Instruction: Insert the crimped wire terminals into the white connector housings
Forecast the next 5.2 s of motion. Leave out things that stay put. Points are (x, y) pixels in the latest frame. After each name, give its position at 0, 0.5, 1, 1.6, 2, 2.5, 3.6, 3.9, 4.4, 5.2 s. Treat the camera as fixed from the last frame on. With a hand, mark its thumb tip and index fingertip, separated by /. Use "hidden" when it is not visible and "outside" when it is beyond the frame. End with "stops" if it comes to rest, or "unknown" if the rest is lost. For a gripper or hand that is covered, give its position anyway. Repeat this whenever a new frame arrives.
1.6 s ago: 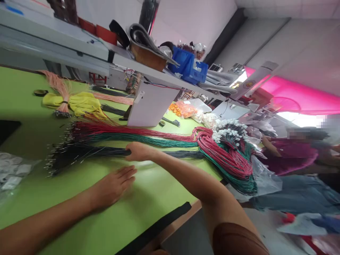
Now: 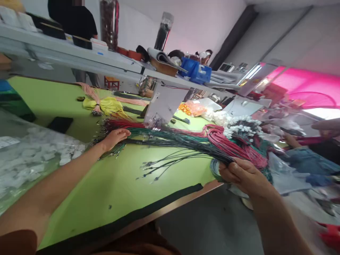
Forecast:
dark grey wire bundle: (212, 153) (168, 183) (156, 195) (141, 185) (149, 202) (165, 199) (212, 169) stops
left hand: (131, 137)/(132, 133) (119, 146)/(120, 141) (114, 146)/(116, 143) (135, 174)/(139, 164) unknown
right hand: (229, 162)/(220, 169) (171, 184)/(176, 192) (154, 200)/(159, 198) (150, 189)/(148, 188) (149, 214)/(151, 205) (211, 152)/(212, 151) (224, 144)/(226, 142) (202, 153)/(203, 153) (207, 137)/(208, 135) (211, 138)/(211, 136)

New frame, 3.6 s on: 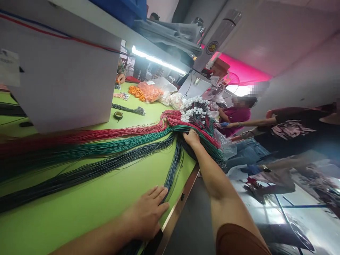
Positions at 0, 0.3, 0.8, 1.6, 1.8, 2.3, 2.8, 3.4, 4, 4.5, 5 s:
green wire bundle: (96, 148) (96, 148) (96, 148) (96, 148) (96, 148) (96, 148) (110, 147) (50, 145) (19, 163) (25, 173) outside
left hand: (162, 226)/(170, 203) (163, 225)/(170, 206) (165, 225)/(170, 204) (167, 222)/(169, 205) (168, 220)/(168, 205) (166, 221)/(168, 204) (163, 217)/(167, 202) (56, 181)/(60, 165) (8, 202)/(9, 182) (19, 192)/(25, 175) (11, 173)/(12, 158)
right hand: (181, 133)/(183, 130) (159, 153)/(159, 152) (164, 126)/(165, 123) (168, 126)/(169, 123) (169, 125)/(169, 123) (168, 127)/(169, 124) (153, 139)/(153, 137) (35, 154)/(32, 147) outside outside outside

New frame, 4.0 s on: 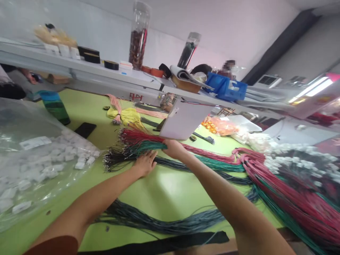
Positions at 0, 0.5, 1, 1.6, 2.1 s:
green wire bundle: (165, 148) (170, 152) (164, 158) (171, 150) (189, 175)
left hand: (153, 162)/(154, 155) (156, 160)/(158, 154) (153, 151)/(153, 146) (153, 151)/(154, 145) (154, 138)/(154, 134)
right hand: (164, 148)/(163, 146) (164, 151)/(168, 155) (167, 150)/(172, 156) (174, 146)/(178, 156) (192, 175)/(192, 184)

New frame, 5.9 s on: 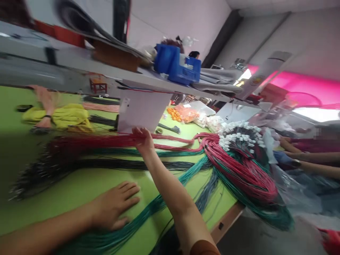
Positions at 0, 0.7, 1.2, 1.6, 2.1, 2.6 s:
red wire bundle: (141, 141) (132, 131) (104, 159) (122, 149) (120, 173) (101, 185)
right hand: (142, 128)/(141, 130) (144, 113)/(140, 121) (106, 139)/(102, 149) (140, 135)/(134, 146) (125, 155)/(121, 178) (102, 170)/(94, 194)

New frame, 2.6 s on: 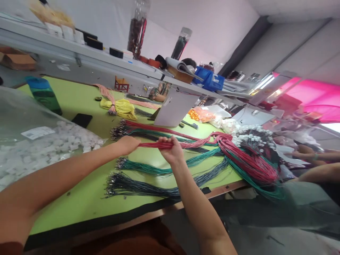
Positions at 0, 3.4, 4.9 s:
red wire bundle: (162, 145) (164, 159) (164, 159)
handful of white connector housings: hidden (80, 196) (125, 202)
left hand: (139, 150)/(139, 145) (86, 183)/(91, 180) (133, 189)/(132, 189)
right hand: (172, 133)/(170, 142) (155, 183)/(153, 186) (160, 200)/(158, 200)

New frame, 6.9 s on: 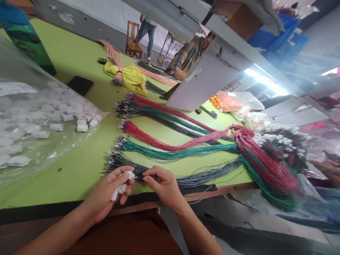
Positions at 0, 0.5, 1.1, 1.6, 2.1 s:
left hand: (132, 171)/(133, 169) (133, 171)/(133, 170) (138, 175)/(136, 177) (136, 169)/(134, 169) (137, 172)/(133, 169)
right hand: (144, 176)/(143, 177) (146, 177)/(143, 180) (141, 180)/(138, 186) (153, 156)/(153, 157) (168, 157)/(167, 162)

